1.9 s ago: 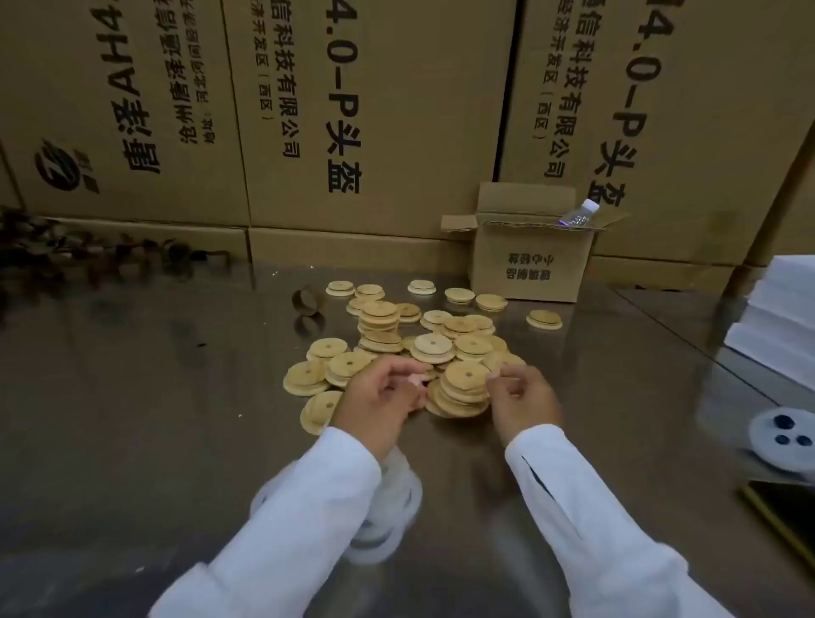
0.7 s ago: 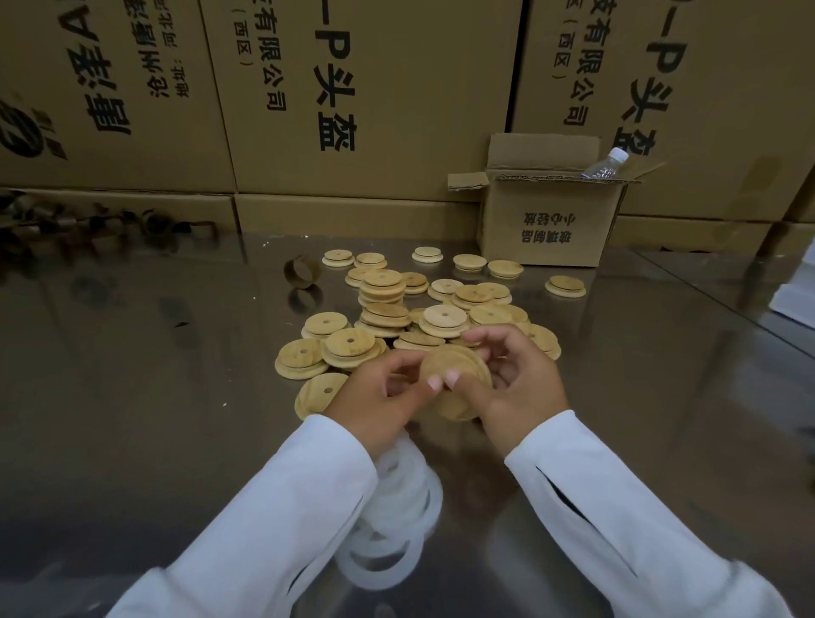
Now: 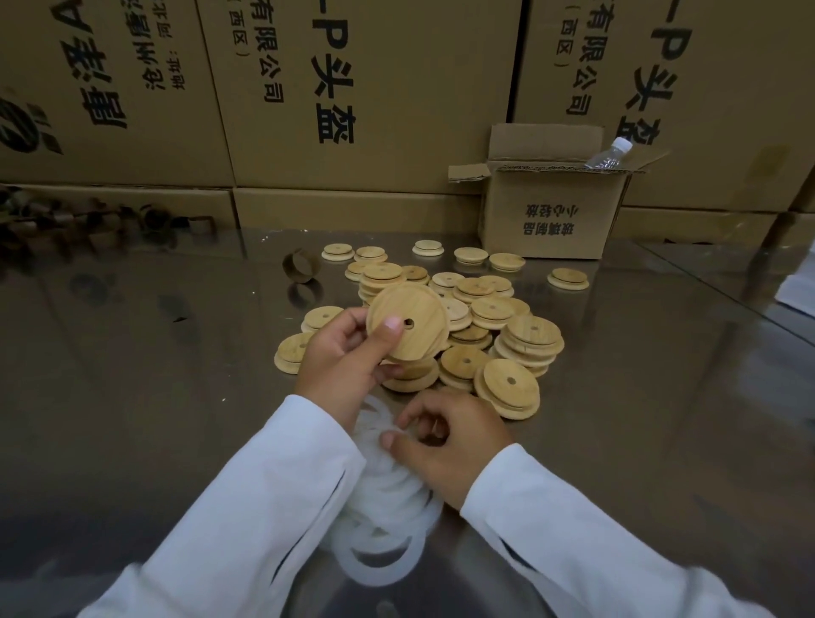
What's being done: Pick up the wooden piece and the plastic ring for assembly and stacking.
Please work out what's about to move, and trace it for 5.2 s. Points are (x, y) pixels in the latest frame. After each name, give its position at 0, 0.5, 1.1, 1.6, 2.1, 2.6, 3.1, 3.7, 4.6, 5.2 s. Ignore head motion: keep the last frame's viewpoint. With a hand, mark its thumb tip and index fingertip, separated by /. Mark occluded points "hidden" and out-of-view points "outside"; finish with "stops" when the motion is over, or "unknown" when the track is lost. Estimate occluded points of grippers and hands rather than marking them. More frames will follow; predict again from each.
round wooden lid: (407, 324) (408, 340) (439, 350) (437, 347) (430, 345) (437, 340) (427, 351) (432, 344) (425, 346) (424, 347)
left hand: (399, 318)/(401, 316) (402, 331)/(414, 327) (425, 338)/(448, 321) (422, 338)/(441, 320) (406, 330)/(431, 320) (422, 334)/(439, 316) (427, 345)/(425, 316) (417, 342)/(420, 319) (422, 338)/(430, 322) (421, 342)/(427, 326)
right hand: (375, 431)/(389, 432) (452, 334)/(455, 330) (465, 324)/(463, 326) (466, 326)/(463, 329) (466, 326)/(463, 331) (471, 321)/(468, 326) (456, 331)/(458, 331) (463, 323)/(463, 329) (467, 329)/(461, 337) (457, 332)/(457, 337)

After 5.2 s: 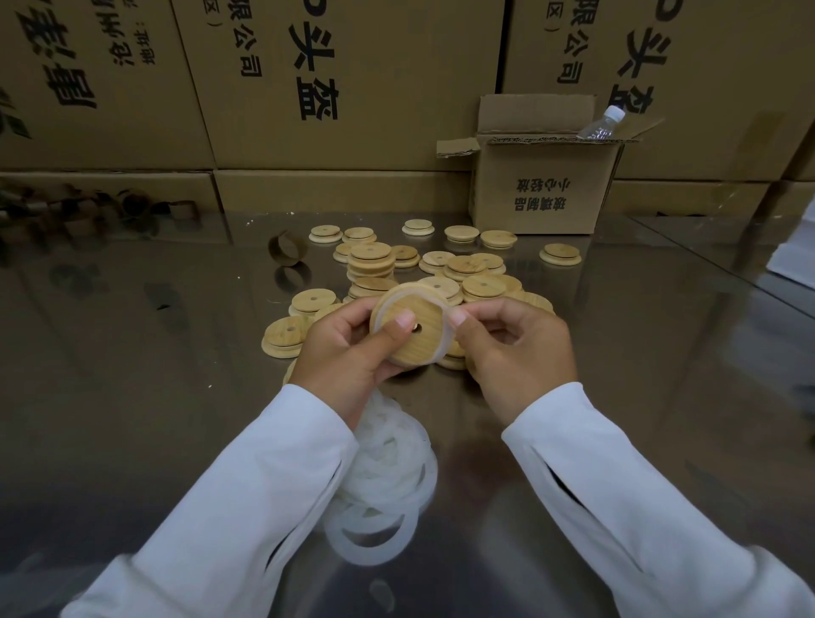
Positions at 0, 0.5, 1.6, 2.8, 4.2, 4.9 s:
left hand: (409, 320)/(416, 303) (407, 319)/(419, 303) (397, 306)/(411, 284) (405, 314)/(425, 304) (429, 316)/(420, 308) (421, 317)/(413, 306)
right hand: (446, 308)/(446, 313) (460, 304)/(452, 313) (445, 304)/(442, 309) (449, 305)/(448, 322) (433, 324)/(440, 301) (451, 329)/(434, 313)

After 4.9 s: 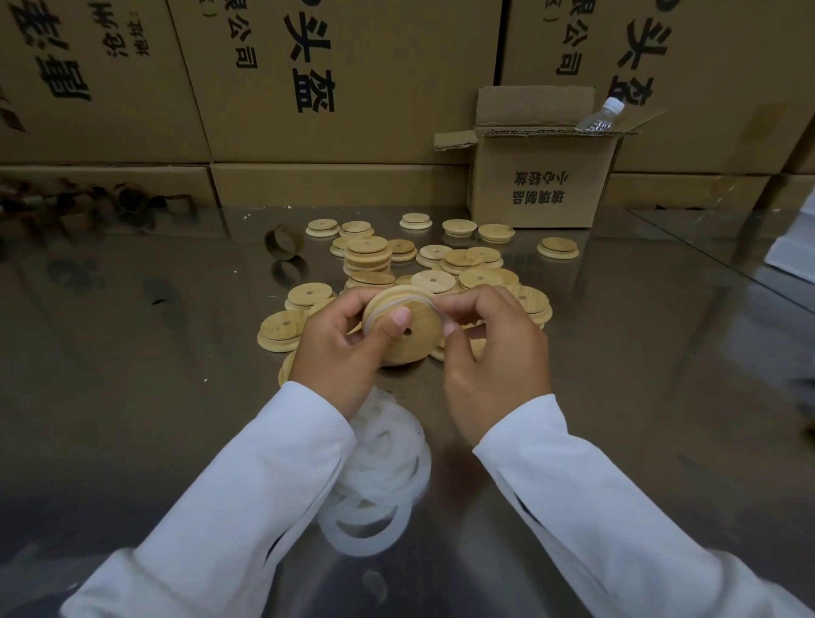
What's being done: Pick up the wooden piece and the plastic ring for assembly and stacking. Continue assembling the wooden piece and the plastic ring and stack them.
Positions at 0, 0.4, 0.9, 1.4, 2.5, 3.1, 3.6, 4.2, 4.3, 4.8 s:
round wooden lid: (404, 325) (402, 326) (397, 331) (396, 333) (427, 322) (609, 323) (597, 333) stops
translucent plastic ring: (405, 325) (403, 326) (399, 333) (395, 336) (426, 324) (609, 318) (597, 330) stops
round wooden lid: hidden hidden hidden hidden hidden (495, 357) (495, 357) (445, 339) (426, 337) (376, 308)
left hand: (415, 310)/(407, 299) (406, 310)/(407, 301) (404, 310)/(407, 301) (400, 312)/(414, 304) (405, 310)/(416, 293) (387, 293)/(400, 285) (385, 288)/(395, 286) (395, 294)/(403, 288) (407, 308)/(426, 306) (370, 281)/(384, 294)
right hand: (445, 323)/(428, 306) (441, 323)/(424, 305) (445, 328)/(422, 299) (441, 327)/(438, 298) (440, 317)/(444, 307) (622, 318)/(641, 326) (514, 295)/(522, 309) (412, 348)/(449, 319) (393, 355)/(429, 320) (370, 403)/(398, 412)

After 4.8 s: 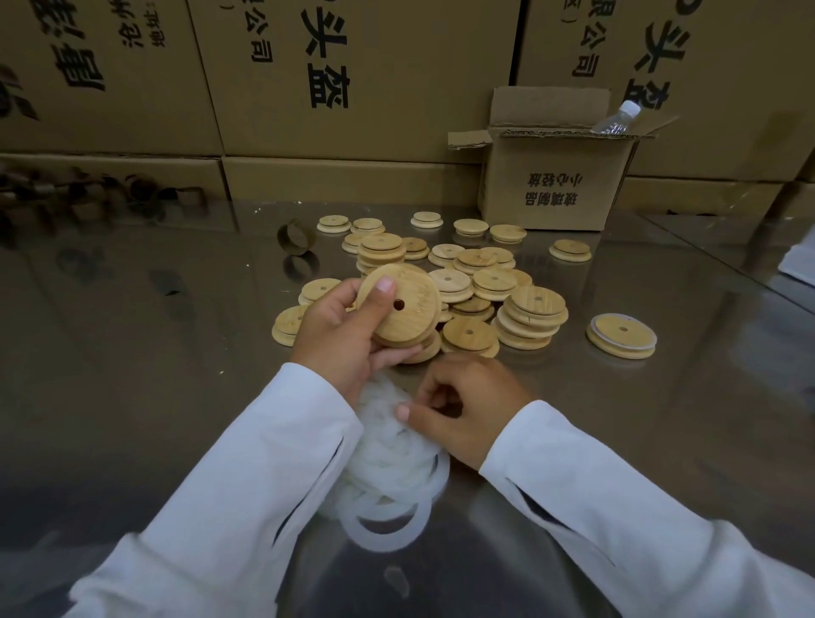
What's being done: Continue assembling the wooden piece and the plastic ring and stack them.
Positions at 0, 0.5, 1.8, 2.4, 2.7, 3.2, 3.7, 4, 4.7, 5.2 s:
round wooden lid: (399, 305) (408, 306) (439, 311) (437, 304) (437, 303) (440, 306) (433, 311) (435, 312) (431, 324) (427, 317)
translucent plastic ring: hidden (426, 334) (441, 308) (437, 301) (437, 300) (439, 303) (433, 312) (435, 314) (431, 325) (429, 317)
left hand: (392, 277)/(405, 291) (385, 271)/(412, 276) (433, 301)/(441, 279) (424, 288)/(437, 268) (423, 286)/(436, 266) (438, 310)/(431, 277) (432, 305)/(435, 283) (432, 306)/(433, 284) (432, 310)/(437, 296) (416, 299)/(433, 286)
right hand: (389, 399)/(416, 410) (449, 319)/(451, 324) (475, 288)/(473, 293) (473, 285)/(473, 296) (470, 285)/(473, 291) (474, 296)/(475, 303) (467, 295)/(469, 305) (467, 296)/(470, 302) (464, 305)/(464, 312) (463, 301)/(460, 310)

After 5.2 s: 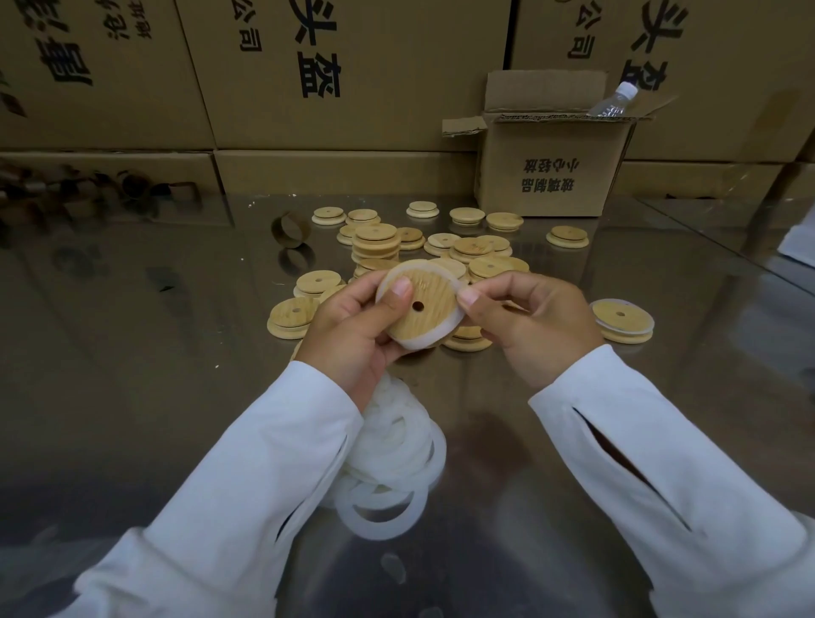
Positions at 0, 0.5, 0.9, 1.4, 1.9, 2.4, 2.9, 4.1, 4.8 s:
round wooden lid: (419, 305) (411, 309) (432, 314) (432, 312) (431, 315) (434, 312) (420, 303) (421, 303) (417, 297)
translucent plastic ring: (422, 305) (413, 310) (435, 314) (436, 315) (433, 315) (437, 313) (422, 302) (422, 304) (418, 299)
left hand: (408, 287)/(425, 274) (405, 285)/(411, 280) (424, 308)/(429, 290) (426, 300)/(431, 289) (425, 307)/(432, 297) (427, 300)/(434, 285) (410, 288)/(425, 276) (410, 286)/(429, 277) (406, 281)/(421, 273)
right hand: (456, 288)/(453, 297) (439, 299)/(445, 291) (457, 293)/(459, 306) (468, 290)/(465, 304) (457, 298)/(460, 306) (465, 297)/(469, 306) (440, 297)/(460, 288) (453, 293)/(455, 300) (446, 310)/(456, 294)

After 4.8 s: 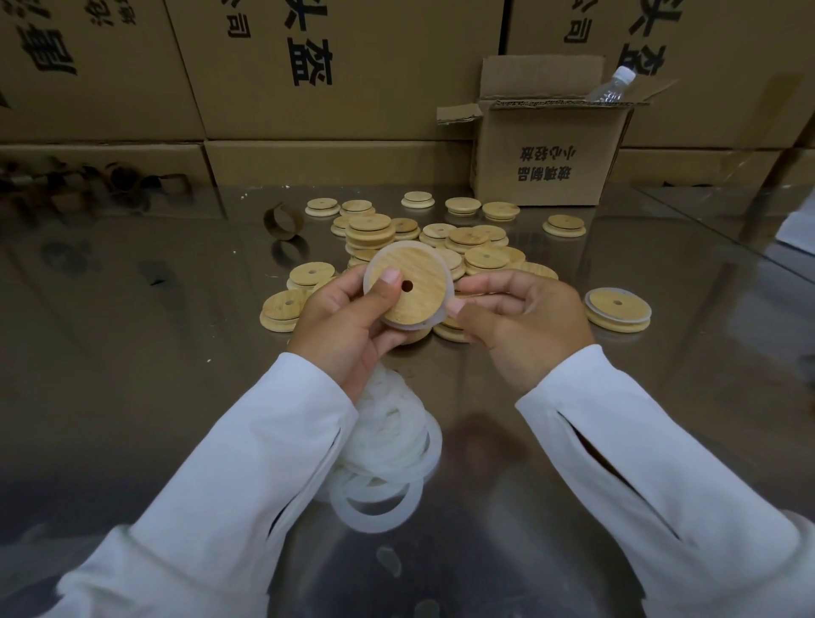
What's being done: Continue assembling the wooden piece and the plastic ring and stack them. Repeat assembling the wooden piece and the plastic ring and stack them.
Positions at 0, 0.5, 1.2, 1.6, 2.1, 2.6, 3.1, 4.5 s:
round wooden lid: (407, 285) (413, 286) (550, 246) (623, 295) stops
translucent plastic ring: (409, 287) (414, 287) (550, 247) (625, 292) stops
round wooden lid: (535, 271) (535, 271) (535, 271) (535, 271) (535, 271) (514, 251) (381, 265) (296, 290)
left hand: (399, 271)/(415, 263) (400, 275)/(416, 263) (405, 275)/(415, 267) (406, 276)/(418, 271) (409, 277)/(423, 275) (401, 268)/(417, 269) (369, 255)/(383, 249) (308, 274)/(322, 270)
right hand: (440, 300)/(450, 284) (442, 300)/(454, 287) (564, 247)/(559, 256) (646, 290)/(664, 297) (522, 271)/(545, 233) (496, 260)/(517, 224) (408, 308)/(428, 257) (418, 324)/(417, 324)

